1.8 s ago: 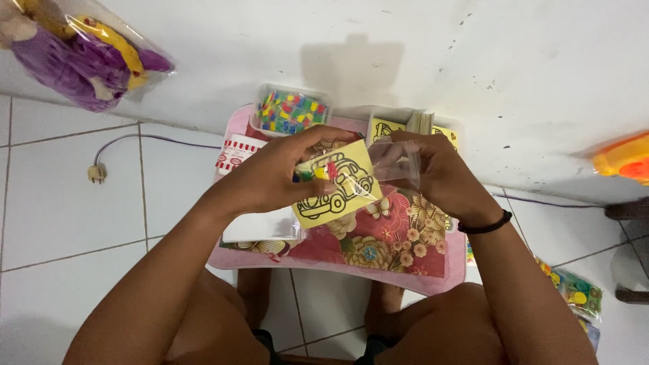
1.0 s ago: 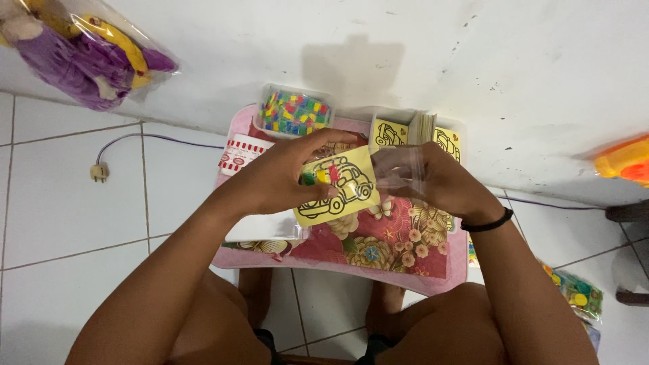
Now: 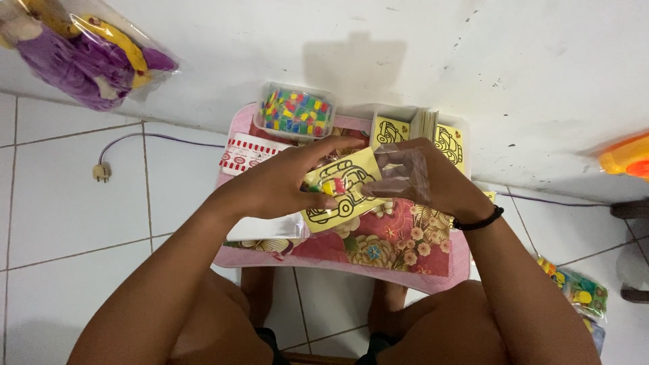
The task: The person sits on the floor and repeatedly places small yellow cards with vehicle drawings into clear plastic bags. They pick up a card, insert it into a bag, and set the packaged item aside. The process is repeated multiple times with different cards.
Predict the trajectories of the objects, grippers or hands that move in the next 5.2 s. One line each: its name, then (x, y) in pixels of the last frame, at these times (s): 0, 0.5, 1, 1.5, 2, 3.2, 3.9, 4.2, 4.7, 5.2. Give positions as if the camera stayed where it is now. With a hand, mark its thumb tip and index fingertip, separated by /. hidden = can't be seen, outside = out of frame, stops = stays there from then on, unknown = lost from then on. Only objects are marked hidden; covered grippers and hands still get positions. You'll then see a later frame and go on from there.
clear packet with yellow car card and colored pieces: (344, 188) (343, 189) (342, 188) (342, 189) (343, 187) (370, 175) (365, 157) (370, 159) (369, 175) (364, 166)
left hand: (336, 201)/(362, 139) (330, 202)/(362, 141) (331, 201)/(361, 140) (331, 201)/(361, 142) (329, 196)/(359, 141) (346, 144)/(340, 117) (333, 132)/(346, 123) (337, 133)/(338, 134) (337, 156)/(342, 138) (333, 147)/(331, 132)
right hand: (375, 191)/(373, 179) (369, 190)/(374, 182) (365, 189)/(372, 184) (362, 191)/(369, 188) (372, 169)/(373, 178) (411, 131)/(397, 145) (394, 149)/(395, 133) (390, 149)/(391, 142) (393, 143)/(388, 127) (390, 159)/(398, 115)

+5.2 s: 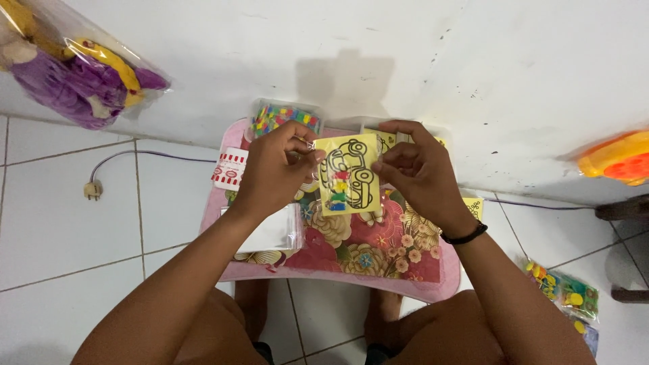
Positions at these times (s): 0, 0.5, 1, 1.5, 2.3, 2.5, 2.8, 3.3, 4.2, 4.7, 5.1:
clear packet with yellow car card and colored pieces: (349, 174) (370, 174) (441, 167) (520, 181) (488, 222) (482, 214) (471, 211) (431, 189) stops
left hand: (319, 157)/(317, 143) (341, 161)/(342, 149) (383, 200)/(403, 146) (445, 229)/(482, 203) (480, 223)/(501, 203) (485, 227)/(508, 208) (487, 226)/(508, 209) (473, 225)/(492, 209) (303, 249)/(309, 232) (286, 221)/(297, 201) (299, 223)/(303, 210)
right hand: (373, 168)/(379, 126) (393, 162)/(393, 154) (470, 157)/(469, 153) (539, 176)/(542, 168) (506, 227)/(496, 224) (498, 222)/(489, 217) (478, 220)/(476, 212) (488, 210)/(490, 201) (347, 185)/(355, 184) (340, 200)/(340, 202) (310, 216)/(318, 223)

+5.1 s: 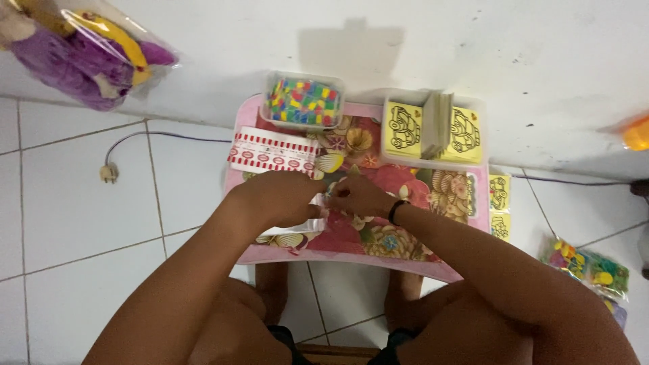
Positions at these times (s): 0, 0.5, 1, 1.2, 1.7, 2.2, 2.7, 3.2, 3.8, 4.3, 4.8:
clear plastic bag: (289, 220) (289, 220) (289, 220) (289, 220) (289, 220) (308, 224) (323, 222) (422, 168) (507, 182) (475, 207) (503, 217)
left hand: (319, 211)/(323, 196) (332, 214)/(327, 198) (333, 215)/(324, 197) (333, 214)/(327, 197) (333, 214)/(331, 199) (329, 209)/(336, 195) (329, 208)/(341, 190) (372, 133)/(387, 137) (396, 161)/(398, 158) (386, 157)/(384, 155) (382, 155)/(387, 157)
right hand: (328, 200)/(337, 208) (331, 210)/(336, 212) (324, 197)/(331, 207) (337, 204)/(334, 207) (344, 230)/(338, 222) (330, 237)/(318, 232) (349, 263)/(342, 263) (399, 171)/(395, 165) (434, 149)/(427, 124) (432, 138)/(423, 123) (415, 169)/(404, 154)

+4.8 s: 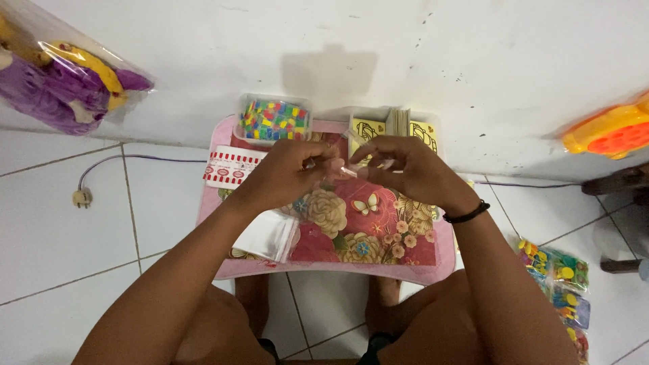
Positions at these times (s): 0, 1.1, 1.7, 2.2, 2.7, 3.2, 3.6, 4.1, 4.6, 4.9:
clear plastic bag: (330, 174) (350, 174) (354, 180) (348, 176) (344, 187) (338, 185) (337, 179) (322, 177) (313, 175) (311, 175)
left hand: (333, 162)/(339, 164) (340, 187)/(341, 155) (346, 199)/(349, 164) (333, 182)/(331, 158) (342, 194)/(341, 167) (339, 193)/(343, 168) (333, 184)/(338, 162) (300, 176)/(317, 153) (297, 179)/(312, 164) (294, 178)/(313, 161)
right hand: (362, 173)/(351, 160) (377, 164)/(353, 177) (380, 170)/(346, 181) (376, 169)/(357, 172) (375, 179)/(353, 187) (364, 180)/(336, 181) (360, 173)/(336, 179) (387, 133)/(381, 138) (369, 163)/(360, 147) (365, 164)/(362, 151)

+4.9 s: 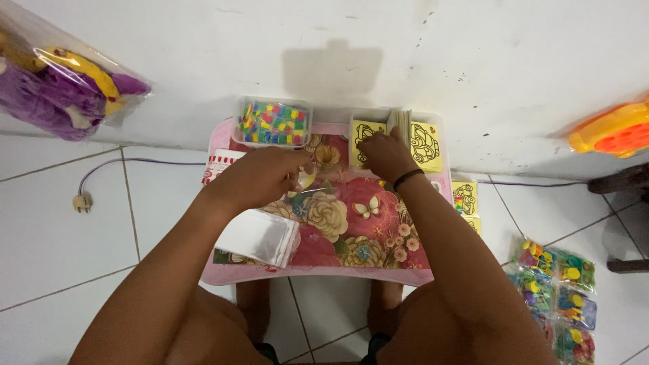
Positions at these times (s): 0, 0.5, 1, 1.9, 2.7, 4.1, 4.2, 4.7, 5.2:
clear plastic bag: (312, 181) (310, 182) (316, 177) (317, 161) (315, 168) (352, 163) (352, 164) (346, 169) (335, 179)
yellow card with car drawing: (369, 143) (368, 145) (378, 134) (400, 131) (393, 132) (358, 166) (359, 166) (336, 189) (317, 207)
left hand: (295, 183)/(314, 166) (288, 185)/(313, 161) (303, 193)/(318, 173) (309, 180)/(309, 169) (324, 172)/(332, 156) (342, 188)/(347, 170) (342, 190)/(352, 173) (341, 170)/(354, 154) (334, 165)/(347, 151)
right hand: (367, 166)/(364, 153) (371, 153)/(371, 153) (412, 124)/(393, 124) (429, 128)/(450, 90) (420, 132)/(428, 91) (389, 142)/(393, 120) (388, 143)/(394, 121) (381, 142)/(375, 136) (367, 161)/(357, 157)

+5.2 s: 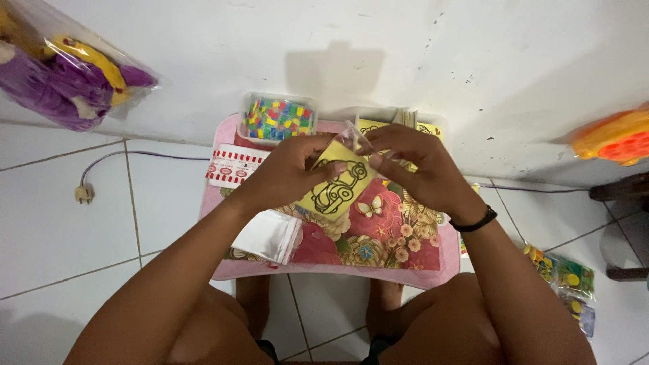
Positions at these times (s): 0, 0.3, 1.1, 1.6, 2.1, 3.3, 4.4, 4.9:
clear plastic bag: (339, 174) (336, 175) (332, 179) (319, 156) (266, 133) (226, 144) (234, 149) (246, 151)
yellow card with car drawing: (336, 180) (331, 182) (327, 187) (312, 162) (258, 143) (217, 153) (224, 159) (235, 160)
left hand: (338, 160)/(352, 147) (335, 158)/(344, 150) (339, 161)/(345, 153) (305, 164)/(307, 135) (254, 152)/(257, 134) (205, 166)/(215, 143) (212, 168)/(227, 145) (221, 167)/(236, 142)
right hand: (371, 157)/(361, 153) (370, 159)/(361, 156) (359, 173)/(359, 169) (365, 154)/(363, 148) (361, 155)/(361, 149) (302, 134)/(308, 125) (306, 132)/(303, 128) (300, 133)/(304, 130)

